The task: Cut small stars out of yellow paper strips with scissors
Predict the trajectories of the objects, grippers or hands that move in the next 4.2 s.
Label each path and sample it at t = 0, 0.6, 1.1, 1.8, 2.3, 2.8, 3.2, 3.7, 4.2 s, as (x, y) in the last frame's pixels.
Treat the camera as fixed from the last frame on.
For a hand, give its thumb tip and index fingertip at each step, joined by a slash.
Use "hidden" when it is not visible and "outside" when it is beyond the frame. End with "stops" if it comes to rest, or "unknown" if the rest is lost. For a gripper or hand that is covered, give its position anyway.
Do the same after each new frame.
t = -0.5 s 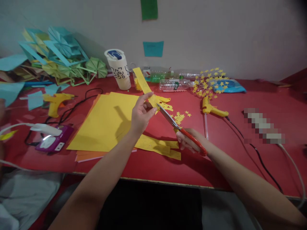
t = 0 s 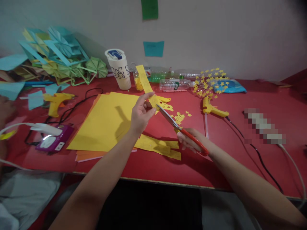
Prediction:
yellow paper strip: (146, 86) (158, 82) (158, 93) (170, 97) (163, 101) (171, 103) (176, 105) (176, 106) (177, 108)
left hand: (155, 109)/(155, 94) (152, 108)/(154, 94) (153, 110)/(156, 95) (149, 114)/(157, 104) (154, 106)/(151, 104) (154, 105)/(154, 109) (154, 105)/(152, 110) stops
right hand: (172, 134)/(182, 141) (170, 137)/(181, 142) (170, 136)/(182, 142) (171, 140)/(182, 145) (172, 135)/(182, 141) (171, 135)/(183, 140) (170, 137)/(181, 142) (171, 137)/(181, 142) (173, 135)/(181, 142)

